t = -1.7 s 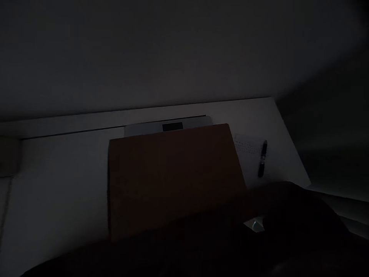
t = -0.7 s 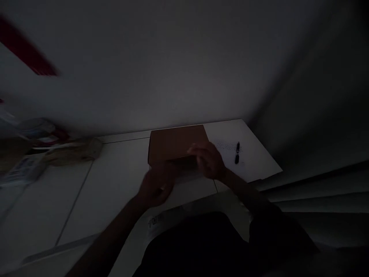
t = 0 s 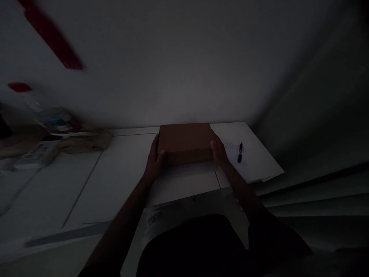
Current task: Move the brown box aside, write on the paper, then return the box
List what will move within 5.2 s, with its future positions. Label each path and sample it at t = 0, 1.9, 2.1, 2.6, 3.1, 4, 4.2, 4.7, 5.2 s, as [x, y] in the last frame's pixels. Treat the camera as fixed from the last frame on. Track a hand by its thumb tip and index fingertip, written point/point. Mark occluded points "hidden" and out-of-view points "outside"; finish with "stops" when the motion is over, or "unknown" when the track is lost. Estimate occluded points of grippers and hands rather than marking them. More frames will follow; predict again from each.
brown cardboard box: [186, 143] [112, 158] [100, 164] [102, 168] [102, 168] [147, 162] stops
left hand: [164, 150]/[159, 134] [65, 173]/[61, 156] unknown
right hand: [211, 141]/[209, 130] [136, 146]/[136, 136] [123, 150]/[126, 141] [118, 155]/[121, 143] [121, 156]/[129, 140] [190, 152]/[189, 155] [213, 148]/[211, 150] [244, 149]/[241, 146] [246, 144]/[241, 141]

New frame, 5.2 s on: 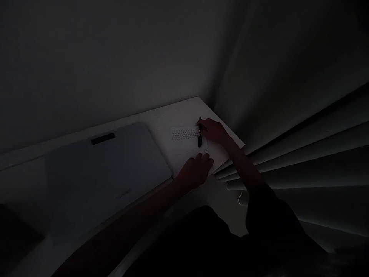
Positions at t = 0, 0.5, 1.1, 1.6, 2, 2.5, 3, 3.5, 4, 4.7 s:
black pen: [200, 134] [224, 128] [220, 129] [220, 128] [220, 128] [221, 128] [221, 127] [218, 135] [209, 136] [191, 146]
left hand: [204, 167]/[206, 165] [206, 156]/[207, 153] [206, 157]/[209, 147] [207, 158]/[210, 146] [208, 157]/[211, 144] [207, 157]/[211, 144] [208, 157]/[211, 144] [208, 157]/[210, 148] [211, 164]/[209, 161] [127, 248]/[136, 235]
right hand: [202, 129]/[197, 125] [213, 120]/[212, 124] [203, 130]/[209, 134] [203, 128]/[209, 133] [204, 129]/[210, 133] [205, 128]/[210, 133] [205, 128]/[210, 133] [202, 128]/[206, 130] [206, 130]/[201, 126] [193, 135]/[189, 133]

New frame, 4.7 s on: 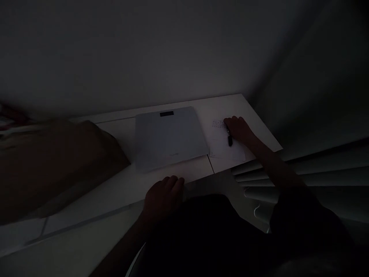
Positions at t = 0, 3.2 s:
brown cardboard box: [58, 167] [95, 127]
black pen: [228, 134] [215, 131]
left hand: [176, 186]/[181, 182] [62, 147]/[52, 132]
right hand: [231, 126]/[227, 124] [149, 117]/[148, 112]

